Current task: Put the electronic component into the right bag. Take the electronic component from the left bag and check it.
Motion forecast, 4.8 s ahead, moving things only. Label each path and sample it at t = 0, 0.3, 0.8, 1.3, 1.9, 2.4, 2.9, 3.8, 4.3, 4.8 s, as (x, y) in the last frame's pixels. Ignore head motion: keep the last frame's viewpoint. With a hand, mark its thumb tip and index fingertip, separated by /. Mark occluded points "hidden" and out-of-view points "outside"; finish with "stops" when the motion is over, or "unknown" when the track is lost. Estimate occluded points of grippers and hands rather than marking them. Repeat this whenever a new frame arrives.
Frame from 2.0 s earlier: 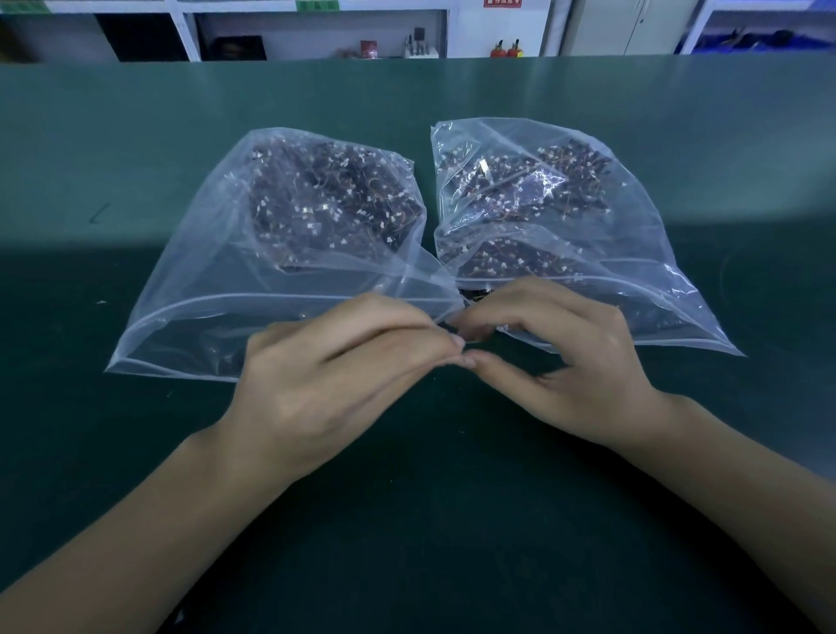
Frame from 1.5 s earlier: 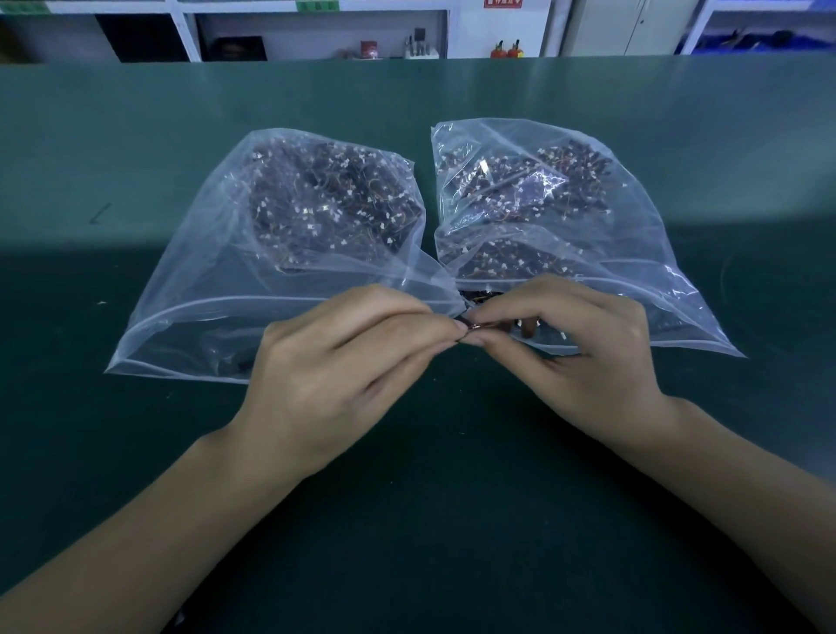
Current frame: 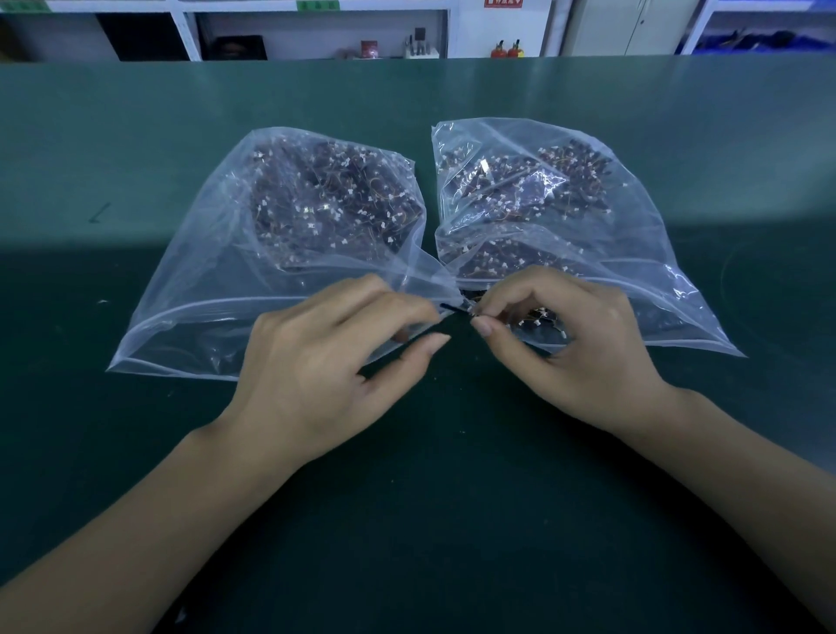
small black electronic component: (462, 311) (498, 286) (503, 292) hidden hidden hidden hidden hidden hidden hidden
small black electronic component: hidden hidden hidden hidden hidden hidden (353, 344) (447, 320) (459, 332) (468, 334)
left hand: (422, 316)/(419, 317) (398, 291)/(373, 327) (378, 321)/(370, 322) (388, 332)/(363, 334) (389, 349)/(375, 347) (369, 340)/(376, 332) (343, 332)/(359, 320) (416, 325)/(410, 330) (433, 331)/(421, 329) (431, 326)/(419, 332)
right hand: (484, 318)/(491, 318) (513, 299)/(531, 306) (516, 306)/(516, 292) (528, 295)/(506, 282) (512, 295)/(487, 287) (505, 308)/(478, 301) (506, 308)/(479, 301) (465, 339)/(467, 290) (488, 318)/(483, 308) (473, 329)/(473, 323)

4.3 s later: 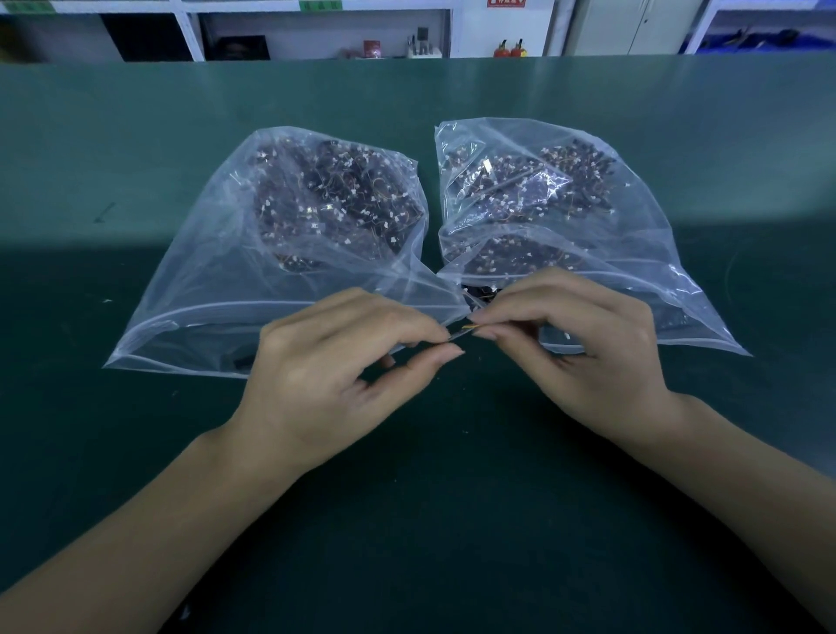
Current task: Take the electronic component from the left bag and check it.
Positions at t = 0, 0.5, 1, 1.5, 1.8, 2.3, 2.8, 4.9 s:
small black electronic component: (462, 332) (471, 333) (469, 337) (469, 338) (471, 338) (469, 339) (522, 298) hidden
left hand: (437, 331)/(424, 329) (435, 326)/(423, 332) (433, 327)/(421, 335) (436, 330)/(421, 342) (438, 333)/(422, 344) (452, 349)/(428, 340) (369, 302)/(373, 310) unknown
right hand: (492, 318)/(486, 308) (477, 329)/(477, 323) (476, 330)/(477, 328) (474, 333)/(478, 330) (474, 335)/(477, 333) (475, 336)/(473, 333) (522, 299)/(534, 304) unknown

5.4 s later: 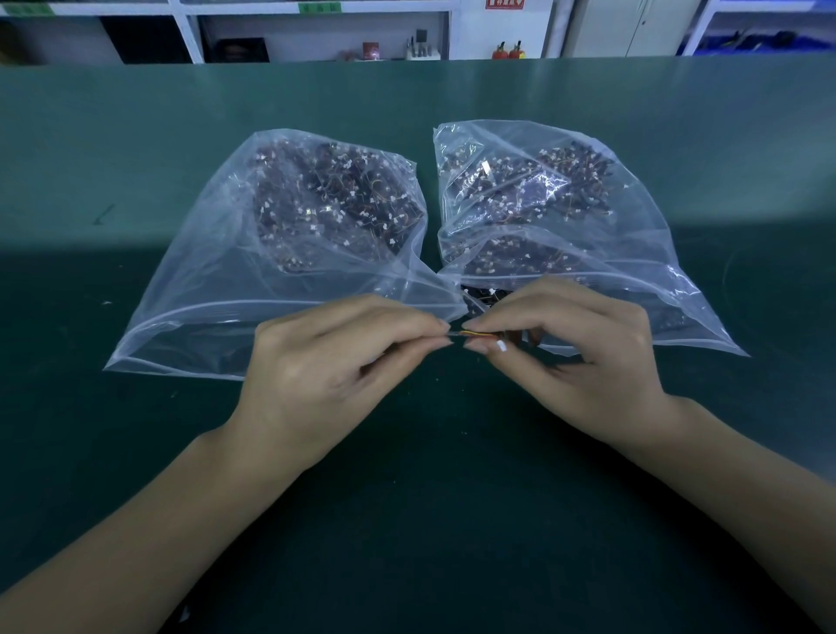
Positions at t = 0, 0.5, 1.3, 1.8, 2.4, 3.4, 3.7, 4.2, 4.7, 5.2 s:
small black electronic component: (473, 335) (473, 338) (466, 338) (510, 295) (521, 308) hidden hidden hidden hidden hidden
left hand: (426, 325)/(423, 318) (430, 324)/(424, 327) (441, 334)/(428, 333) (382, 288)/(354, 332) (380, 333)/(362, 322) (368, 290)/(382, 290) (398, 297)/(433, 295) (414, 312)/(434, 299) (428, 322)/(422, 334) (426, 328)/(422, 339)
right hand: (485, 324)/(484, 312) (479, 333)/(482, 332) (474, 339)/(482, 333) (513, 297)/(531, 297) (531, 297)/(520, 281) (513, 302)/(490, 295) (469, 332)/(466, 300) (482, 317)/(475, 314) (477, 327)/(471, 325) (474, 332)/(468, 329)

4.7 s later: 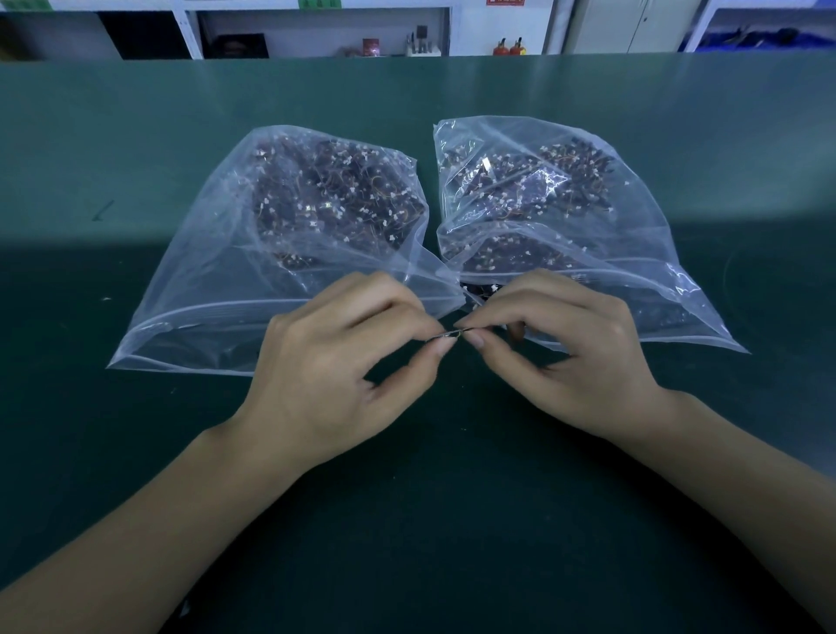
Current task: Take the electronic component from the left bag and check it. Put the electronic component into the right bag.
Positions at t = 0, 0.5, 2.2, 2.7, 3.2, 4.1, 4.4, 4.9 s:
small black electronic component: hidden hidden hidden (417, 371) (456, 343) (455, 327) (455, 329) (461, 312)
left hand: (429, 318)/(422, 330) (426, 324)/(422, 336) (386, 327)/(357, 327) (429, 324)/(417, 327) (444, 337)/(450, 307) (429, 316)/(422, 315) (429, 315)/(422, 318) (438, 321)/(414, 317)
right hand: (477, 323)/(471, 321) (474, 328)/(468, 326) (525, 295)/(500, 292) (479, 321)/(466, 299) (470, 335)/(468, 333) (481, 328)/(479, 316) (480, 325)/(477, 318) (486, 311)/(488, 316)

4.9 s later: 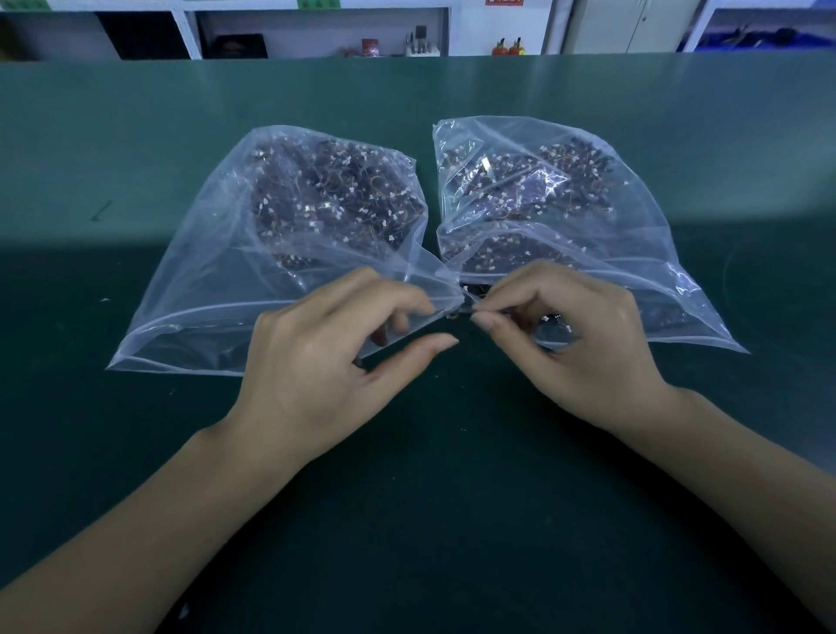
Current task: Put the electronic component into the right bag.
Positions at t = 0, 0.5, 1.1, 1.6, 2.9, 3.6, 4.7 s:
small black electronic component: (461, 312) (507, 295) hidden hidden hidden hidden hidden
small black electronic component: hidden hidden hidden (413, 400) (446, 341) (458, 343) (459, 326)
left hand: (438, 322)/(414, 317) (358, 299)/(361, 303) (342, 318)/(342, 307) (442, 332)/(436, 327) (439, 340)/(445, 329) (439, 335)/(438, 334) (433, 319)/(418, 321)
right hand: (486, 311)/(487, 316) (523, 300)/(528, 305) (515, 293)/(503, 290) (447, 367)/(452, 335) (463, 341)/(456, 344) (465, 338)/(463, 332) (474, 323)/(475, 319)

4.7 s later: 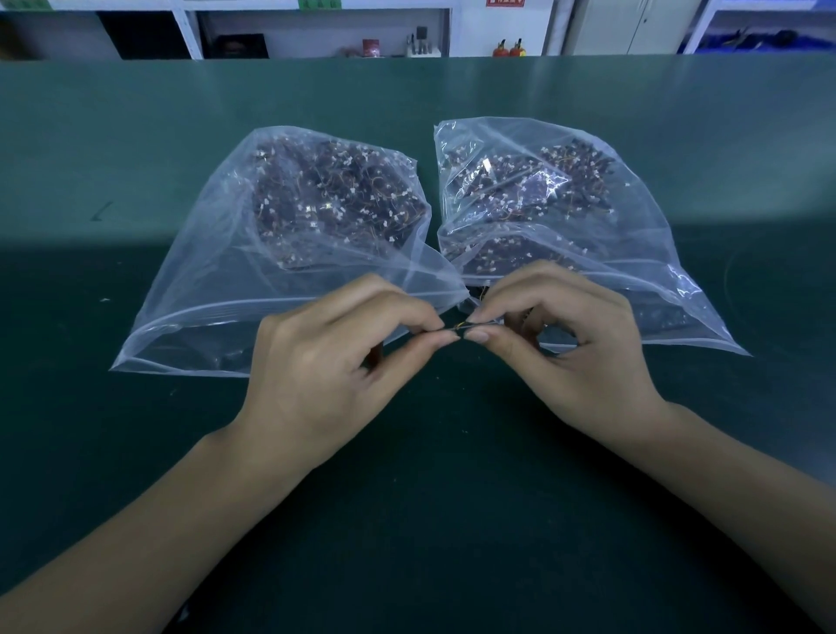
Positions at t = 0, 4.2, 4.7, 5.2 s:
right hand: (476, 325)/(477, 320) (490, 311)/(473, 287) (491, 310)/(471, 285) (506, 302)/(475, 284)

